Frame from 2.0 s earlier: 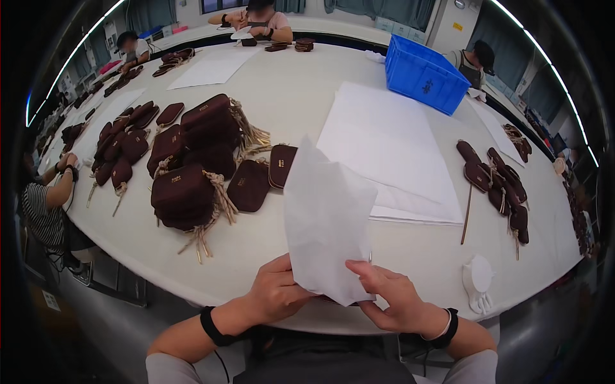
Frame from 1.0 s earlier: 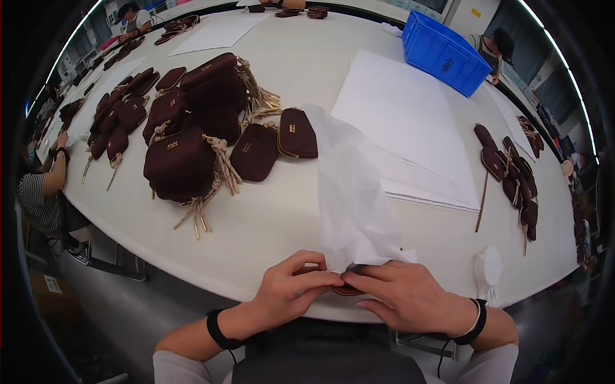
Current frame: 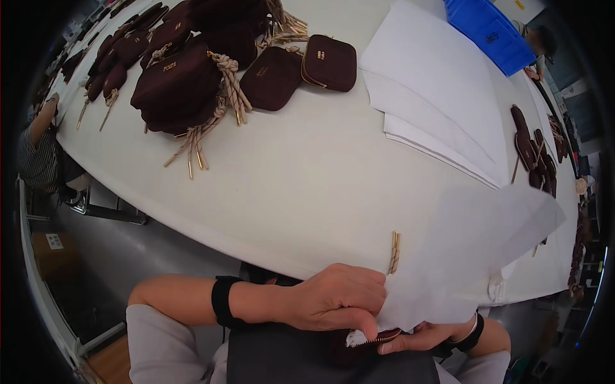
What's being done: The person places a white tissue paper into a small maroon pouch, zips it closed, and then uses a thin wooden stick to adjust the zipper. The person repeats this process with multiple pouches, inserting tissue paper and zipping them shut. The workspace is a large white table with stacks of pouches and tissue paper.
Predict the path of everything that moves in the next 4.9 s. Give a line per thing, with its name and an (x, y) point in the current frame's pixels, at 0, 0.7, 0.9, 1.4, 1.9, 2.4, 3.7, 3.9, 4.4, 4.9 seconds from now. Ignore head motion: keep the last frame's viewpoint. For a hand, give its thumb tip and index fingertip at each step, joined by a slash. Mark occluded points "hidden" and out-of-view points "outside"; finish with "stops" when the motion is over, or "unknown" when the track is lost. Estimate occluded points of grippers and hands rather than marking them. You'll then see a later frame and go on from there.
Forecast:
maroon zippered pouch: (360, 344) (386, 316) (397, 291) (401, 281) (404, 249) (420, 219) (443, 228) (454, 240) (454, 228) (439, 244)
white tissue paper sheet: (461, 254) (484, 250) (483, 222) (509, 218) (496, 207) (499, 184) (514, 207) (524, 219) (522, 208) (497, 215)
left hand: (378, 336)/(363, 321) (428, 252)/(394, 285) (434, 213)/(412, 261) (471, 199)/(422, 249) (446, 189)/(435, 232) (426, 150)/(437, 149) (437, 254)/(487, 177) (443, 256)/(492, 185) (450, 272)/(487, 182) (449, 301)/(488, 202)
right hand: (380, 353)/(370, 335) (391, 331)/(384, 319) (411, 304)/(397, 298) (411, 295)/(395, 268) (449, 250)/(407, 217) (473, 204)/(428, 176) (461, 233)/(430, 199) (472, 259)/(457, 214) (476, 240)/(456, 189) (461, 248)/(425, 214)

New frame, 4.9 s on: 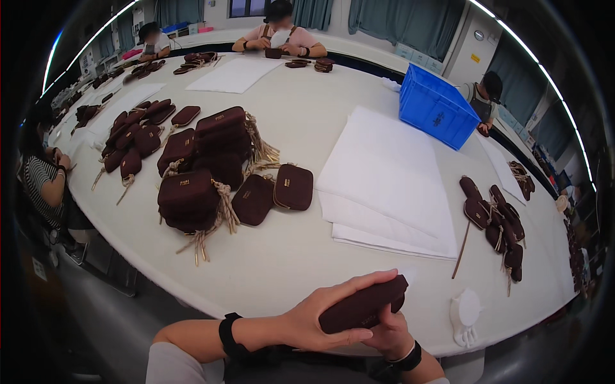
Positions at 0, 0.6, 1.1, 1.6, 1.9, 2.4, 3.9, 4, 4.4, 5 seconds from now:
maroon zippered pouch: (363, 304) (360, 295) (352, 297) (345, 308) (342, 317) (348, 343) (330, 313) (336, 312) (326, 304) (337, 321)
white tissue paper sheet: (407, 277) (396, 283) (401, 280) (431, 274) (416, 273) (427, 309) (421, 282) (421, 293) (349, 248) (343, 264)
left hand: (370, 337)/(389, 271) (371, 331)/(376, 256) (359, 343)/(362, 259) (347, 324)/(360, 284) (349, 326)/(363, 297) (352, 362)/(379, 324) (294, 323)/(343, 300) (316, 312)/(347, 301) (306, 290)/(324, 279) (315, 304)/(325, 293)
right hand: (389, 306)/(358, 288) (381, 281)/(354, 274) (383, 284)/(350, 277) (364, 321)/(346, 311) (356, 328)/(336, 316) (343, 348)/(340, 334) (328, 321)/(320, 308) (322, 320)/(318, 307) (323, 315)/(332, 314) (379, 278)/(412, 246)

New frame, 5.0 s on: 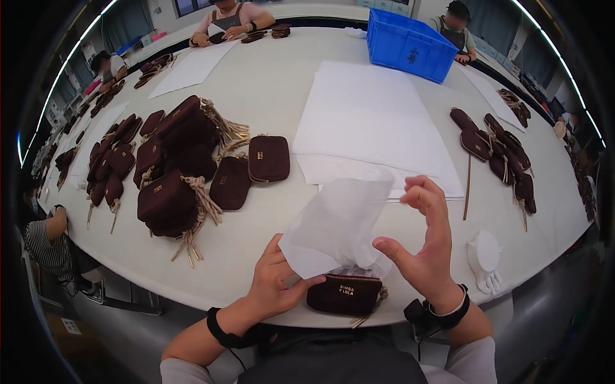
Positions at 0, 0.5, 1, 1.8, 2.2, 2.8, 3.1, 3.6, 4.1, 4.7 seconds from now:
maroon zippered pouch: (344, 293) (348, 285) (345, 291) (340, 270) (339, 270) (342, 276) (339, 272) (344, 275) (351, 280) (339, 287)
white tissue paper sheet: (336, 228) (286, 278) (315, 301) (338, 291) (339, 285) (328, 284) (334, 277) (353, 280) (364, 284) hidden
left hand: (318, 279)/(324, 265) (314, 278)/(322, 244) (311, 301)/(320, 281) (315, 274)/(320, 262) (311, 290)/(318, 273) (311, 289)/(321, 286) (315, 291)/(321, 280) (327, 296)/(339, 280) (346, 297)/(352, 282) (330, 299)/(333, 299)
right hand: (376, 238)/(405, 193) (349, 274)/(340, 226) (356, 302)/(337, 292) (353, 292)/(338, 272) (355, 289)/(335, 273) (341, 292)/(332, 281) (346, 290)/(337, 272) (380, 291)/(370, 272) (386, 284)/(390, 271) (359, 282)/(363, 281)

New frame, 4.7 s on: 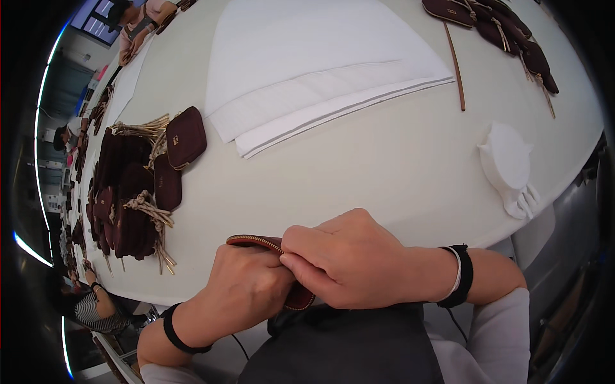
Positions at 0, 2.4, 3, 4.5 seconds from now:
maroon zippered pouch: (281, 267) (289, 282) (266, 278) (258, 284)
left hand: (286, 276)/(289, 276) (291, 314)/(263, 233) (282, 316)/(247, 239) (279, 302)/(270, 266)
right hand: (292, 261)/(299, 259) (298, 315)/(276, 275) (304, 299)/(283, 269) (286, 315)/(262, 288)

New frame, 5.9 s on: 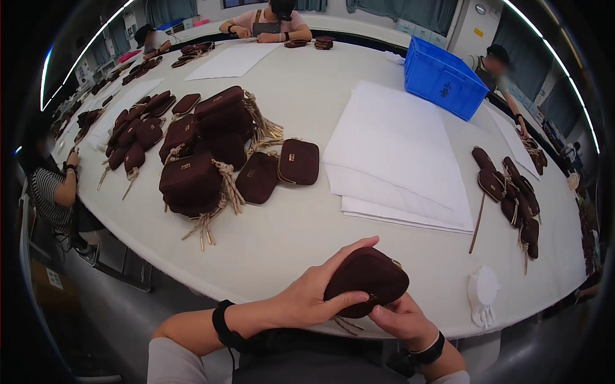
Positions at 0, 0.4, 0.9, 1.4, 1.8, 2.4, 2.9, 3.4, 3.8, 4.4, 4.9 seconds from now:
maroon zippered pouch: (366, 282) (374, 272) (373, 269) (372, 264) (368, 262) (320, 243) (321, 269) (328, 282) (332, 279) (333, 279) (323, 268)
left hand: (368, 305)/(373, 242) (378, 312)/(375, 232) (383, 299)/(381, 233) (387, 307)/(362, 220) (372, 274)/(354, 221) (291, 232)/(302, 217) (292, 276)/(300, 235) (314, 276)/(308, 259) (336, 293)/(341, 257) (331, 296)/(337, 266) (311, 279)/(318, 281)
right hand: (375, 308)/(358, 279) (396, 278)/(373, 256) (402, 268)/(368, 256) (399, 256)/(369, 248) (385, 265)/(364, 253) (455, 247)/(461, 228) (376, 282)/(382, 246) (349, 271)/(351, 262) (367, 260)/(367, 254) (475, 235)/(474, 222) (491, 247)/(472, 227)

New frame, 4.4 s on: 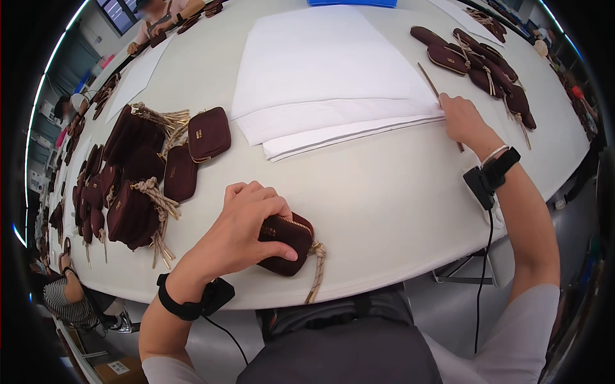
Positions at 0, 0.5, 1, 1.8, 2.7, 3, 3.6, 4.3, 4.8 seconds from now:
maroon zippered pouch: (285, 242) (269, 235) (261, 256) (266, 275) (263, 269) (269, 263) (269, 259) (279, 255) (305, 257)
white tissue paper sheet: hidden (286, 247) (268, 258) (271, 277) hidden hidden hidden (298, 252) (320, 263)
thin wooden stick: (441, 104) (434, 116) (401, 190) (376, 256) (260, 239) (241, 248) (188, 227) (276, 137) (367, 206)
left hand: (293, 260)/(283, 226) (265, 250)/(266, 252) (269, 276)/(262, 284) (283, 298)/(279, 306) (274, 281)/(281, 269) (281, 268)/(278, 266) (275, 260)/(283, 257) (276, 269)/(290, 261) (311, 294)/(315, 275)
right hand: (451, 118)/(444, 105) (469, 127)/(427, 109) (471, 120)/(433, 168) (414, 267)/(380, 280) (300, 257)/(297, 256) (281, 260)/(289, 258) (248, 247)/(260, 250) (296, 189)/(292, 207) (354, 230)/(365, 240)

